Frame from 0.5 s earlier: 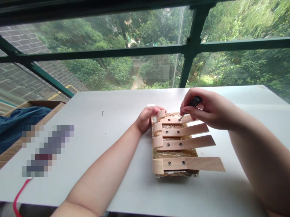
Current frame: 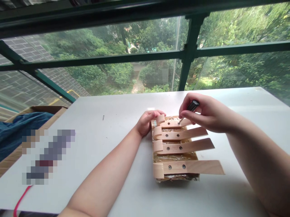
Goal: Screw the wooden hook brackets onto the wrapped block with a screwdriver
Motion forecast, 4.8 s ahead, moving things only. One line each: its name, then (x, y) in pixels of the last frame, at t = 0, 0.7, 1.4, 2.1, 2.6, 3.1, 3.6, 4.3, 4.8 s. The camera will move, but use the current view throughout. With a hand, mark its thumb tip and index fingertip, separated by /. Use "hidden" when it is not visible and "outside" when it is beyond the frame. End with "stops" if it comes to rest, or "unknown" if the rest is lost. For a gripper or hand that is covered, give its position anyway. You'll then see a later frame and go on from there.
right hand: (182, 115)/(184, 114) (189, 115)/(180, 116) (185, 103)/(188, 110) (189, 113)/(180, 103) (185, 109)/(188, 106) (184, 109)/(194, 105) (181, 113)/(182, 110) (187, 116)/(183, 112) (183, 116)/(187, 111)

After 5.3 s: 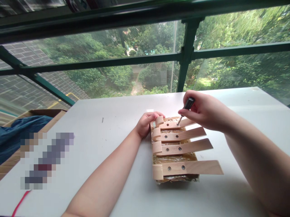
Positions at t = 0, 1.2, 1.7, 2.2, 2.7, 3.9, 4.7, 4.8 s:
right hand: (181, 112)/(186, 108) (184, 114)/(184, 113) (182, 114)/(198, 113) (183, 106)/(183, 107) (194, 117)/(185, 112) (181, 109)/(191, 111) (187, 119)/(180, 116) (192, 118)/(181, 114)

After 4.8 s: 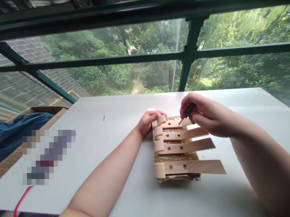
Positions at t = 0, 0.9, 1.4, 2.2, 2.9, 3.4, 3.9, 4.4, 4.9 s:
right hand: (194, 117)/(184, 113) (188, 118)/(189, 114) (184, 112)/(200, 109) (192, 116)/(185, 113) (188, 117)/(188, 114) (185, 115)/(187, 112) (184, 118)/(182, 116) (184, 115)/(185, 113) (181, 111)/(188, 111)

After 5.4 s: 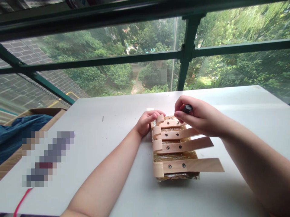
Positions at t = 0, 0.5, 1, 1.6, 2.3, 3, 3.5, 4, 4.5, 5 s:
small black-handled screwdriver: (185, 111) (185, 110) (181, 110) (186, 110) (186, 110) (186, 111) (186, 109) (190, 111) (191, 110) (188, 112)
right hand: (175, 114)/(179, 115) (182, 113)/(178, 112) (179, 111)/(180, 113) (183, 106)/(177, 107) (190, 116)/(183, 114) (182, 116)/(182, 117) (181, 112)/(182, 114) (181, 115)/(189, 115) (184, 111)/(183, 109) (181, 116)/(183, 115)

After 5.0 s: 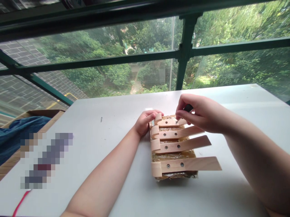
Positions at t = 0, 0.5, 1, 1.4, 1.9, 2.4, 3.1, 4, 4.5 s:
right hand: (179, 115)/(181, 115) (186, 115)/(179, 109) (181, 114)/(187, 111) (182, 114)/(180, 109) (184, 117)/(182, 116) (183, 116)/(181, 115) (183, 110)/(192, 110) (188, 115)/(181, 113) (192, 111)/(184, 110)

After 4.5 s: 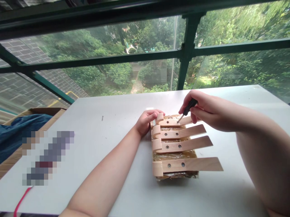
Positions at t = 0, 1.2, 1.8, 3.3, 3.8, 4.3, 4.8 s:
left hand: (158, 114)/(163, 118) (157, 114)/(161, 120) (158, 120)/(161, 120) (158, 115)/(161, 120) stops
right hand: (194, 111)/(186, 110) (188, 112)/(187, 111) (181, 109)/(178, 107) (187, 113)/(181, 110) (186, 113)/(185, 111) (180, 111)/(194, 110) (190, 118)/(180, 115)

